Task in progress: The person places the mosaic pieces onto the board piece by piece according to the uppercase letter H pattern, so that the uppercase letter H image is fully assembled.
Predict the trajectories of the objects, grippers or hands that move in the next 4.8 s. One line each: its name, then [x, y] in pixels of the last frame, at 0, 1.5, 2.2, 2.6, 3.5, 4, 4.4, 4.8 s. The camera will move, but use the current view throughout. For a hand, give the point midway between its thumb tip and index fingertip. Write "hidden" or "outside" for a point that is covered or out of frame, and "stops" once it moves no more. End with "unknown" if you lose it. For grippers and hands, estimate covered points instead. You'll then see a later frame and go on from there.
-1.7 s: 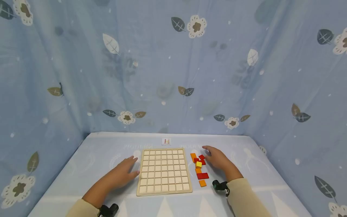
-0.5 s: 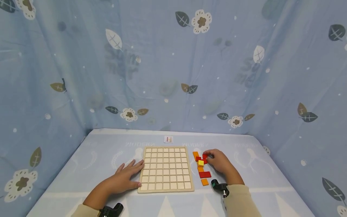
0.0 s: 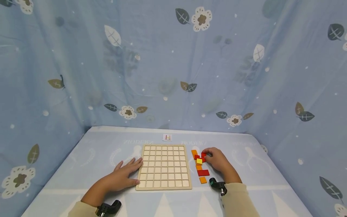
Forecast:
red square tile: [204, 155] [193, 148] [172, 147] [162, 148] [158, 152] stops
right hand: [202, 156] [190, 149] [169, 148] [160, 149] [156, 153] [156, 152] [158, 151] [177, 152]

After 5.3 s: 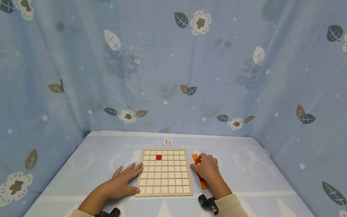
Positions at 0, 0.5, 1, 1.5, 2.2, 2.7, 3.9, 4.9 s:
red square tile: [197, 161] [197, 161] [198, 161] [197, 160] [187, 157] [163, 157] [158, 161] [158, 162]
right hand: [193, 162] [196, 163] [197, 163] [196, 163] [185, 159] [161, 159] [157, 162] [170, 161]

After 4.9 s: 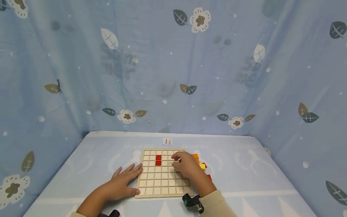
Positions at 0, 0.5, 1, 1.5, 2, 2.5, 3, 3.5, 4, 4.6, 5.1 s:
red square tile: [205, 166] [205, 166] [206, 166] [207, 166] [208, 165] [208, 162] [196, 159] [174, 159] [159, 163] [157, 167] [158, 168]
right hand: [170, 161] [200, 164] [202, 167] [203, 168] [206, 167] [206, 165] [194, 161] [172, 159] [157, 165] [155, 168] [156, 169]

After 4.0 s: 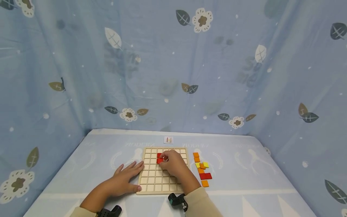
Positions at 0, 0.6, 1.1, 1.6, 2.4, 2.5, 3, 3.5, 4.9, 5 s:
red square tile: [209, 176] [209, 176] [209, 176] [209, 176] [209, 176] [209, 176] [208, 176] [209, 176] [158, 172] [157, 172]
right hand: [158, 162] [157, 166] [157, 167] [162, 162] [205, 174] [206, 175] [205, 178] [206, 178] [154, 174] [154, 175]

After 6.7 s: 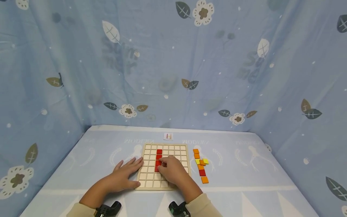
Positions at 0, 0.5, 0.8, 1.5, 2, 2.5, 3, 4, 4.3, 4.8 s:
red square tile: [202, 172] [202, 172] [202, 172] [202, 171] [203, 172] [190, 169] [157, 174] stops
right hand: [157, 164] [162, 164] [188, 166] [202, 174] [202, 177] [187, 171] [154, 177] [155, 179] [154, 179] [168, 166]

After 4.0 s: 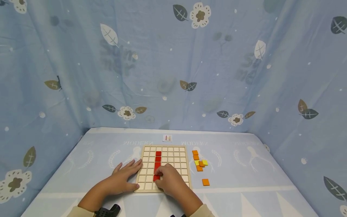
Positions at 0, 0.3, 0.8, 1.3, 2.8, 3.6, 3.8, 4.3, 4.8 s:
yellow square tile: [197, 163] [197, 163] [197, 163] [197, 163] [179, 159] [165, 162] stops
right hand: [154, 180] [154, 180] [167, 168] [199, 163] [177, 161] [163, 163] stops

